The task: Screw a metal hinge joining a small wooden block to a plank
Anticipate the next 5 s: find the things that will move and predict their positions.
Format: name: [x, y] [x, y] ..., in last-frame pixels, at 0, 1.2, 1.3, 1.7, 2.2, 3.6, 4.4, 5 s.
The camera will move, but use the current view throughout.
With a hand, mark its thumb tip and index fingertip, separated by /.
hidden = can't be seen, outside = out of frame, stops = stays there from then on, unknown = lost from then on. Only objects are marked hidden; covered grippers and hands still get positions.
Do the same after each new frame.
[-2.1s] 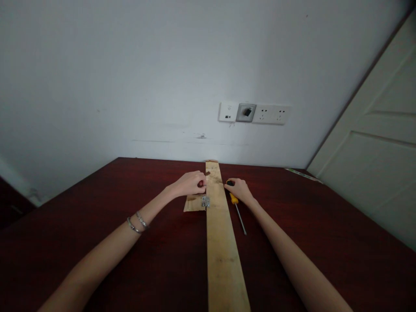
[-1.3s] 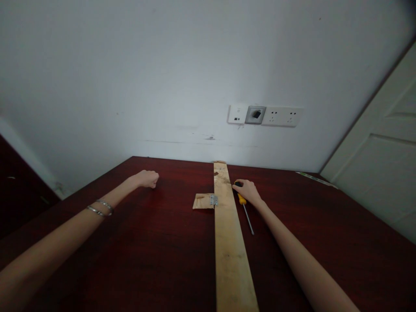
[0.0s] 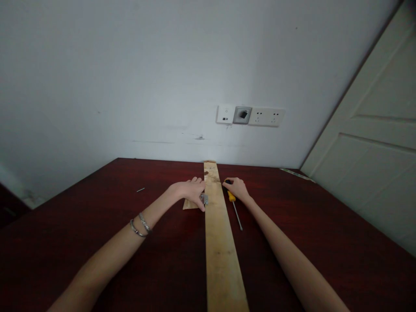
yellow and black screwdriver: [233, 200] [213, 181] [212, 181] stops
left hand: [203, 212]/[205, 189] [199, 211]/[205, 195] stops
right hand: [224, 183]/[224, 182] [214, 164]/[219, 146] [213, 165]/[218, 147] [212, 166]/[216, 148] [210, 167]/[214, 149] [206, 165]/[206, 161] [205, 168]/[200, 160] [203, 164]/[202, 159]

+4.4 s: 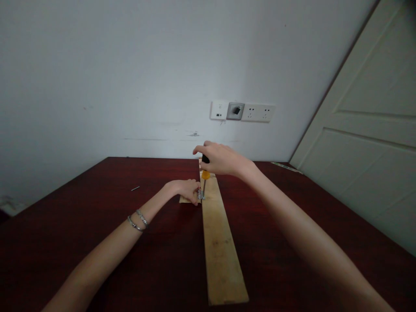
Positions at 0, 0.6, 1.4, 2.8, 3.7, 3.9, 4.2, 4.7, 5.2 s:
right hand: [201, 163]/[196, 155] [198, 159]/[197, 154] [200, 160]/[198, 150] [203, 160]/[203, 146] [203, 161]/[200, 142] [202, 161]/[199, 146] stops

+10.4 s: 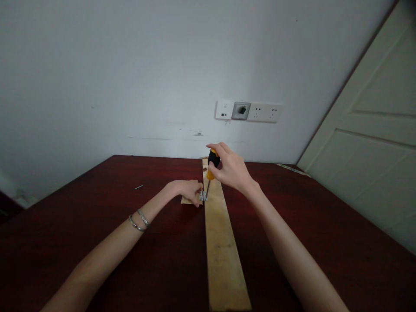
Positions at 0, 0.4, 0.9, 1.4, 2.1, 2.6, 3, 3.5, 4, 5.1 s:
yellow and black screwdriver: [210, 178] [209, 178] [210, 174] [235, 172] [233, 193] stops
left hand: [198, 208]/[201, 194] [199, 208]/[201, 194] [198, 208]/[202, 192] [198, 209]/[204, 191] [199, 209]/[205, 189] [206, 198]/[206, 195] stops
right hand: [209, 163]/[207, 148] [207, 165]/[206, 146] [211, 160]/[209, 140] [231, 154]/[233, 142] [225, 179]/[226, 172] [224, 180]/[225, 174] stops

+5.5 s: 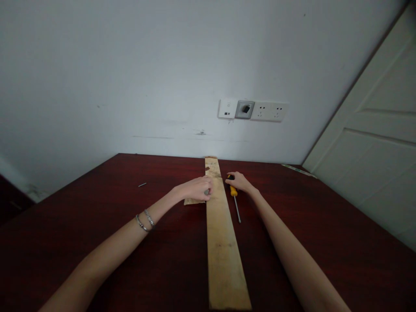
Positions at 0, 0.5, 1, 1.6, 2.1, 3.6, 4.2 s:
metal screw: hidden [211, 196] [209, 192] [151, 187] [121, 185] [126, 182] [126, 182]
left hand: [208, 197]/[208, 196] [211, 197]/[209, 197] [210, 190]/[211, 191] [150, 167]/[150, 169] [124, 183]/[121, 184] [195, 206]/[197, 182] [194, 211]/[200, 190]

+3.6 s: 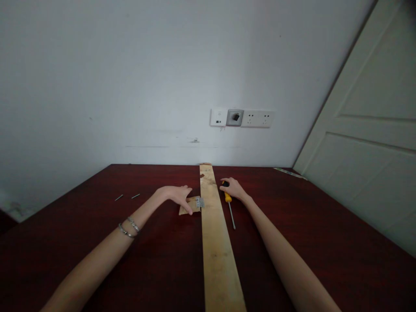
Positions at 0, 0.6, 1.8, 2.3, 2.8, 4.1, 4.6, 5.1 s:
yellow and black screwdriver: [229, 201] [231, 198] [204, 171] [203, 173] [200, 177] stops
left hand: [190, 216]/[192, 191] [189, 221]/[195, 198] stops
right hand: [221, 188]/[220, 181] [225, 182]/[223, 177] [207, 160]/[211, 142] [205, 162]/[209, 143] [200, 165]/[203, 146] [198, 168]/[200, 150] [195, 170]/[199, 153] [199, 168]/[199, 149]

